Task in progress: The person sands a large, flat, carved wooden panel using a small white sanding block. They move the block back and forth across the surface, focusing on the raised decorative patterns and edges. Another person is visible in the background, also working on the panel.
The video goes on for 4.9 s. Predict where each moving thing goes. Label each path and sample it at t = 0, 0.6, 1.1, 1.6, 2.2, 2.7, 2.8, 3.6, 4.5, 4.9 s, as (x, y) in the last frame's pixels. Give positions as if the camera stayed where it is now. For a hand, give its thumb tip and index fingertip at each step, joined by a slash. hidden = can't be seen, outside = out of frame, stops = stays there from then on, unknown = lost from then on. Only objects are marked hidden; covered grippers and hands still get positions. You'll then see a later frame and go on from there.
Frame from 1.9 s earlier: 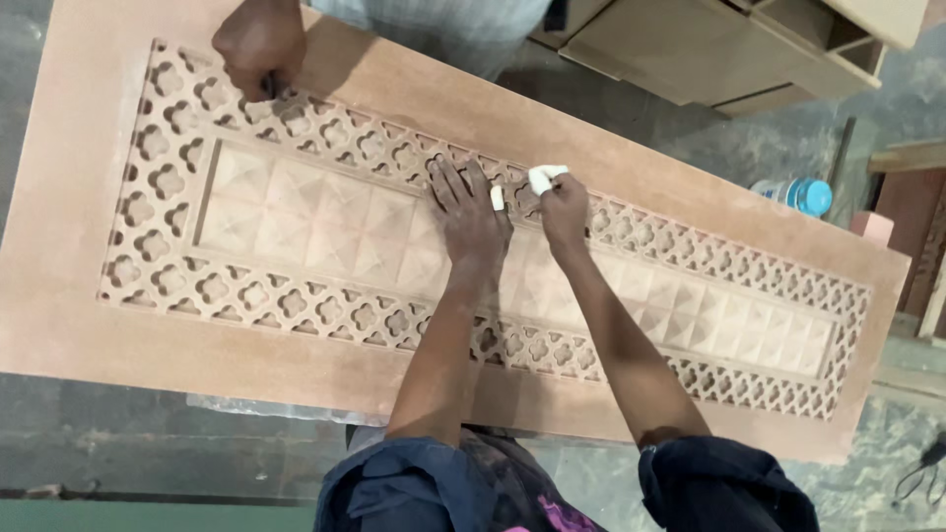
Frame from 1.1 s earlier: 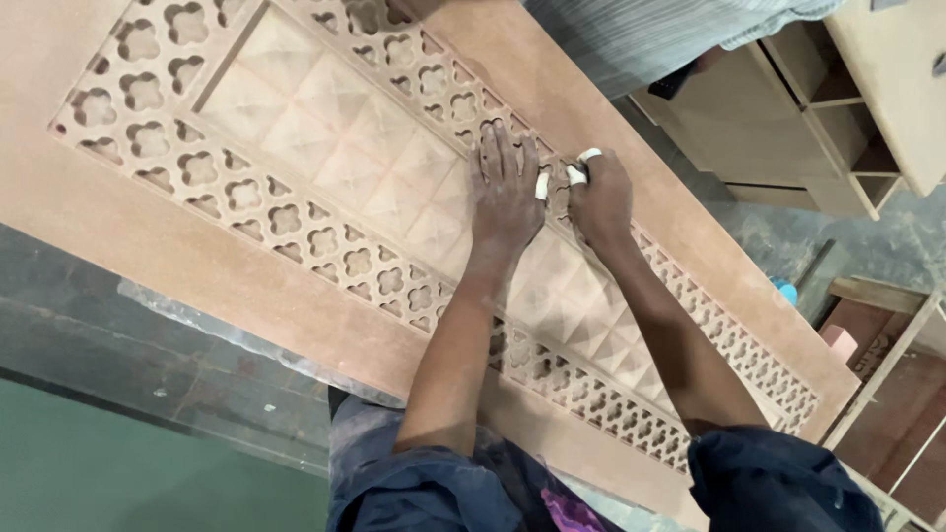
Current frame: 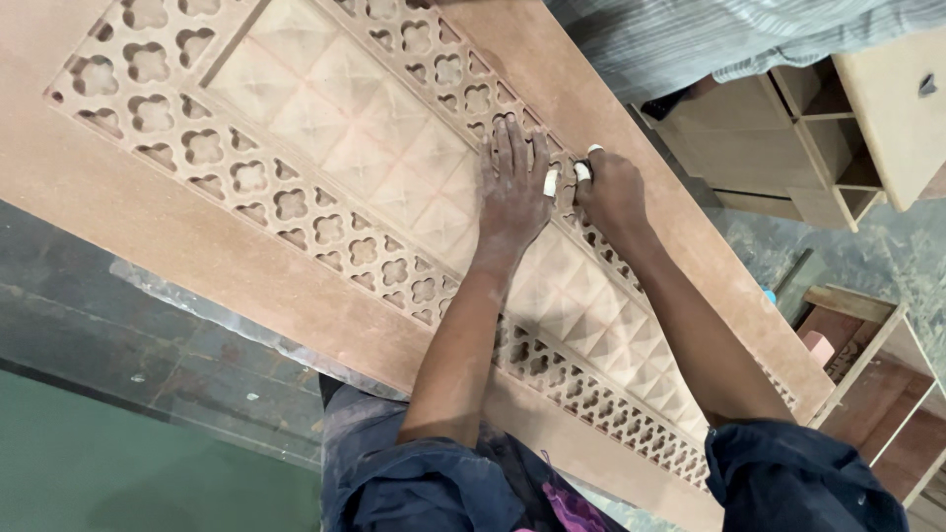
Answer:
small dark folded piece of sandpaper: (584, 166) (575, 165) (583, 219) (590, 270) (494, 290) (503, 305) (509, 306) (552, 313) (489, 325) hidden
left hand: (554, 172)/(535, 131) (553, 174)/(533, 135) (551, 179)/(539, 128) (551, 226)/(535, 170) (485, 275)/(493, 270) (481, 293)/(492, 286) (484, 295)/(497, 287) (517, 327)/(552, 290) (476, 325)/(490, 300) (530, 269)/(541, 239)
right hand: (584, 178)/(589, 168) (569, 178)/(578, 171) (583, 181)/(592, 165) (589, 282)/(588, 273) (563, 324)/(558, 298) (620, 387)/(602, 360) (633, 393)/(609, 367) (542, 354)/(557, 331) (491, 329)/(494, 328) (565, 290)/(571, 272)

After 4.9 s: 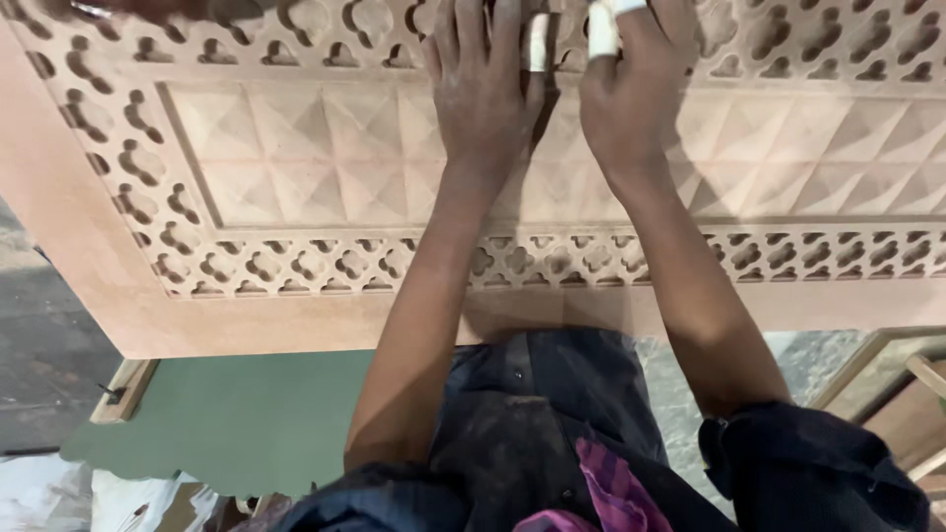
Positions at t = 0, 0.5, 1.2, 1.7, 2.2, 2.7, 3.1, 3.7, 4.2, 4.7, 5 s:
left hand: (534, 50)/outside (540, 51)/outside (555, 29)/outside (564, 14)/outside outside (571, 27)/outside (562, 23)/outside outside (541, 5)/outside outside outside
right hand: (615, 43)/(606, 4) (598, 34)/outside outside outside outside outside outside outside outside outside outside

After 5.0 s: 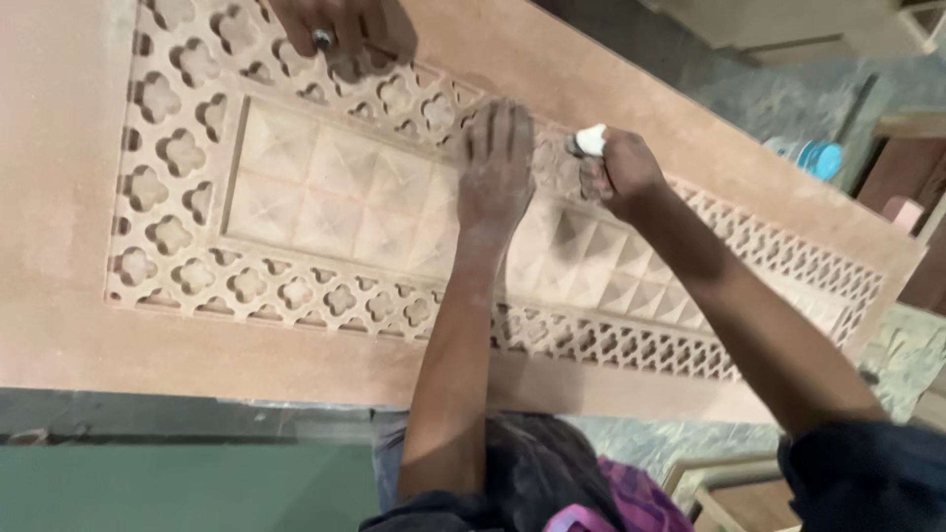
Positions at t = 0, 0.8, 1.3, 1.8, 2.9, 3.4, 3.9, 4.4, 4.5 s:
left hand: (529, 152)/(522, 106) (518, 148)/(504, 101) (531, 148)/(517, 105) (524, 150)/(513, 101) (491, 119)/(467, 81) (492, 113)/(459, 72) (492, 122)/(468, 69) (498, 124)/(466, 75) (496, 126)/(467, 77)
right hand: (603, 136)/(581, 142) (544, 132)/(546, 140) (559, 138)/(558, 143) (553, 149)/(545, 153) (513, 121)/(513, 113) (518, 106)/(518, 103) (515, 117)/(515, 102) stops

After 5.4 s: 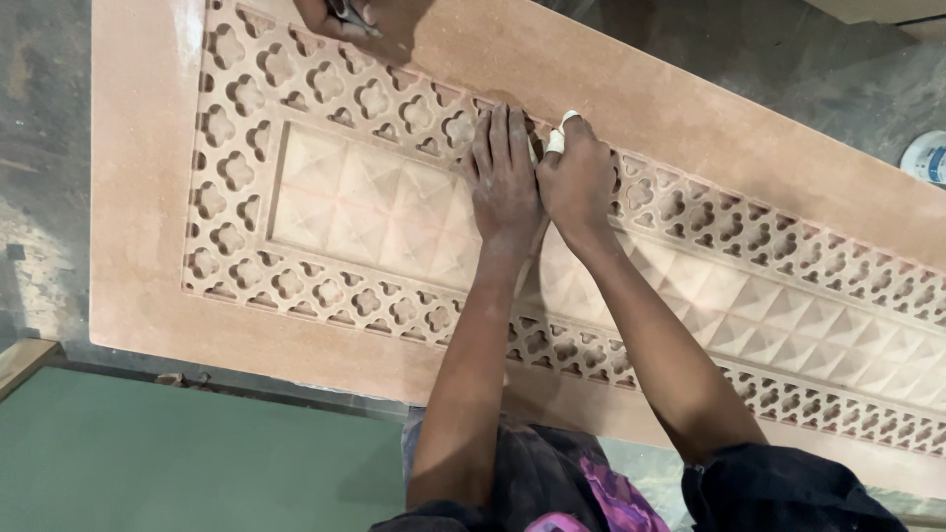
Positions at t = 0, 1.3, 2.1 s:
left hand: (543, 153)/(514, 110) (492, 175)/(466, 125) (490, 182)/(467, 130)
right hand: (561, 139)/(564, 130) (544, 148)/(540, 151) (579, 129)/(580, 132)

